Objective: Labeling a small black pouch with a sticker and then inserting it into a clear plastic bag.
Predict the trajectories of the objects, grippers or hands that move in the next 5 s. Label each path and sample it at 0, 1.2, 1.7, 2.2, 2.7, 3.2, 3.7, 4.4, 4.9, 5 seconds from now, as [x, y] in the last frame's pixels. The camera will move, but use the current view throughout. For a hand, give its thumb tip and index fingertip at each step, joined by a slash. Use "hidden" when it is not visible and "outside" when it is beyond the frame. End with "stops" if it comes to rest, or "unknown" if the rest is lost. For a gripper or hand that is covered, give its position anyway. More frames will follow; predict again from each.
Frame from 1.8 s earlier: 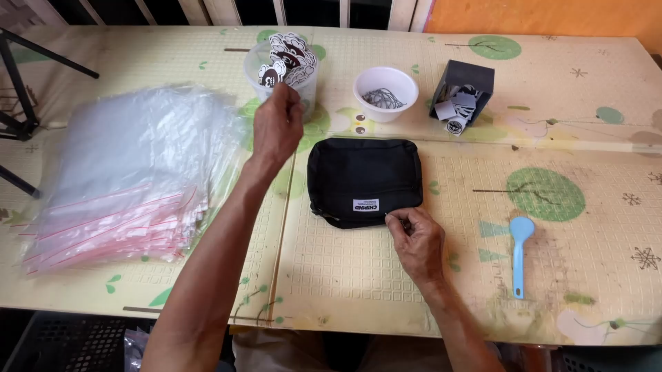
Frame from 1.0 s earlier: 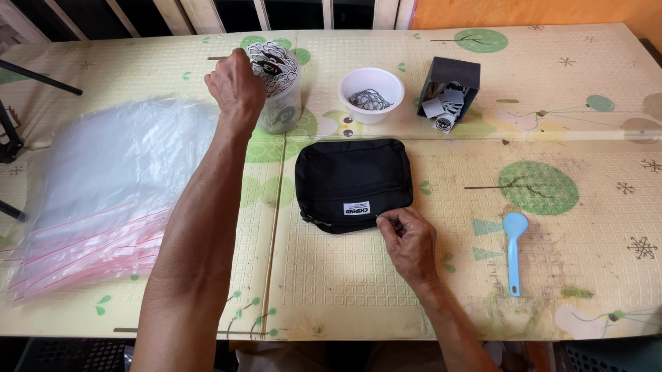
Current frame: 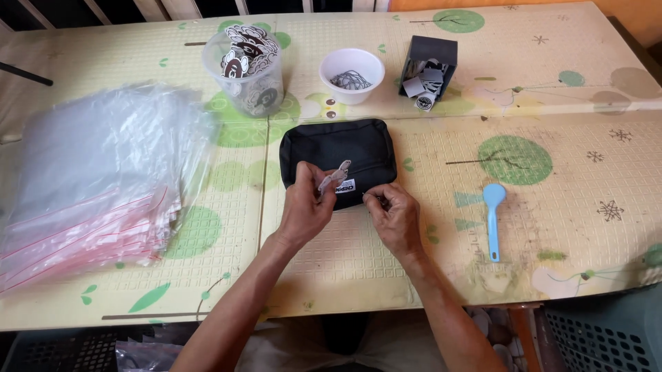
brown and white cartoon tag: [334, 179] [354, 200] [364, 198] [361, 204] [363, 201] [371, 203] [365, 203] [361, 214] stops
left hand: [334, 183]/[322, 181] [358, 202]/[351, 201] [346, 186]/[366, 192] [354, 193]/[366, 189] [356, 192]/[363, 187] [355, 192]/[361, 191] [357, 182]/[363, 179] [356, 197]/[361, 191] [356, 196]/[356, 198] [358, 197]/[357, 198]
right hand: [369, 195]/[366, 198] [366, 193]/[366, 195] [368, 193]/[365, 193] [368, 196]/[366, 196] [370, 196]/[368, 196] [382, 203]/[373, 192] [372, 196]/[369, 185] [372, 203]/[364, 198] [380, 193]/[367, 189] [378, 193]/[366, 191]

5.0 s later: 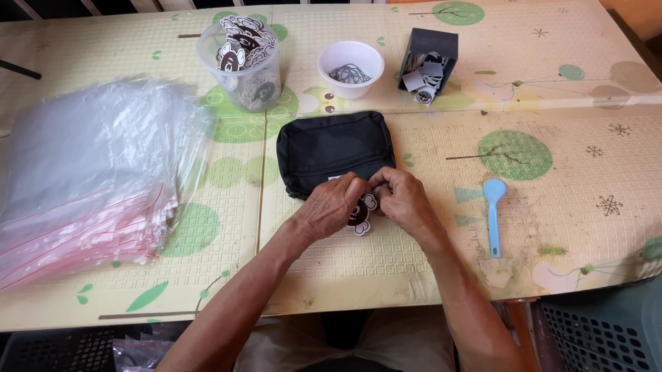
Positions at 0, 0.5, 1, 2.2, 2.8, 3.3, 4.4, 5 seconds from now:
brown and white cartoon tag: [359, 213] [356, 224] [357, 221] [349, 193] [353, 182] stops
left hand: [359, 193]/[358, 195] [358, 198]/[361, 197] [358, 199]/[356, 193] [337, 210]/[351, 180] [357, 199]/[360, 196] [357, 197]/[356, 194] stops
right hand: [379, 189]/[366, 187] [369, 202]/[365, 202] [362, 199]/[361, 199] [370, 197]/[365, 198] [369, 198]/[363, 198] [372, 199]/[370, 194] [374, 189]/[373, 185] [371, 195]/[373, 191]

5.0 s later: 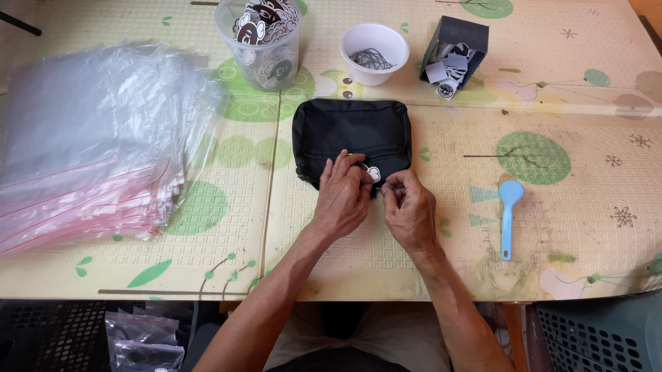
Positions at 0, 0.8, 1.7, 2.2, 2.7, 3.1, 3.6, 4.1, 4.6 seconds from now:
right hand: [386, 187]/[389, 183] [393, 187]/[394, 182] [392, 183]/[394, 182] [381, 180]/[385, 170] [377, 186]/[386, 176] [383, 185]/[388, 175] [388, 189]/[387, 183] [386, 191]/[384, 187] [380, 195]/[381, 194]

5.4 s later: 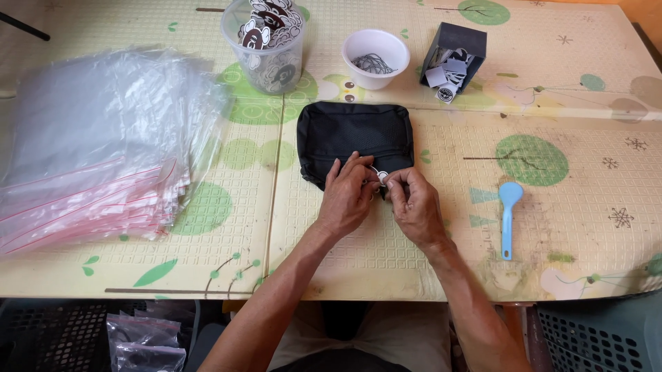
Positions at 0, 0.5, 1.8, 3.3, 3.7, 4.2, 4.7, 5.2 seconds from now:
left hand: [378, 183]/[375, 183] [374, 183]/[374, 182] [373, 182]/[372, 182] [374, 182]/[373, 182] [372, 183]/[373, 183] [373, 184]/[373, 184] [372, 182]/[370, 177] [367, 197]/[370, 191]
right hand: [392, 180]/[387, 181] [387, 184]/[397, 175] [380, 194]/[384, 181] [385, 182]/[378, 181] [386, 185]/[387, 177] [386, 186]/[385, 169] [381, 187]/[386, 178] [380, 185]/[383, 181]

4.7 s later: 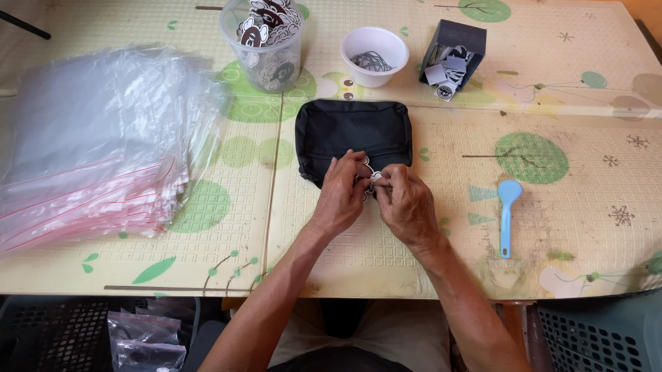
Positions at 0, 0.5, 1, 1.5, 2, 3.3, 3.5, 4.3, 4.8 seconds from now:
thin grey tag string: [372, 183] [373, 185] [373, 185] [385, 187] [383, 189] [392, 185] [396, 186] hidden hidden
left hand: [370, 180]/[368, 175] [364, 195]/[367, 189] [368, 193]/[370, 186] [368, 191]/[370, 185] [367, 190]/[371, 184] [373, 184]/[369, 183] [371, 176]/[366, 175] [396, 200]/[384, 180] [388, 192]/[390, 181]
right hand: [379, 185]/[383, 176] [378, 183]/[381, 179] [377, 184]/[379, 179] [396, 188]/[402, 184] [386, 188]/[389, 192] [405, 187]/[402, 191] [412, 171]/[409, 180] [390, 175]/[388, 180] [392, 177]/[392, 181]

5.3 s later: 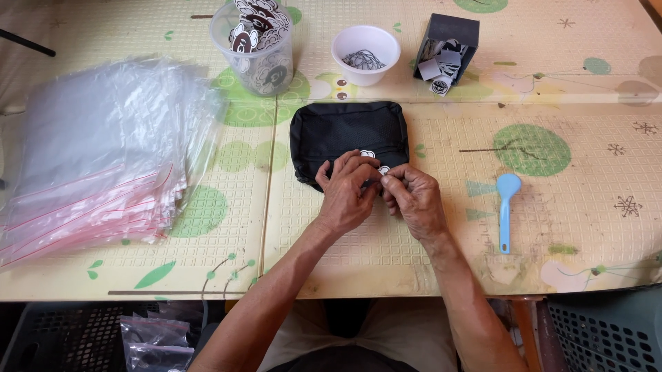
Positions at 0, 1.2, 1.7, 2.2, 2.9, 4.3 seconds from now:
thin grey tag string: hidden [394, 184] [394, 184] [394, 184] [390, 186] [375, 183]

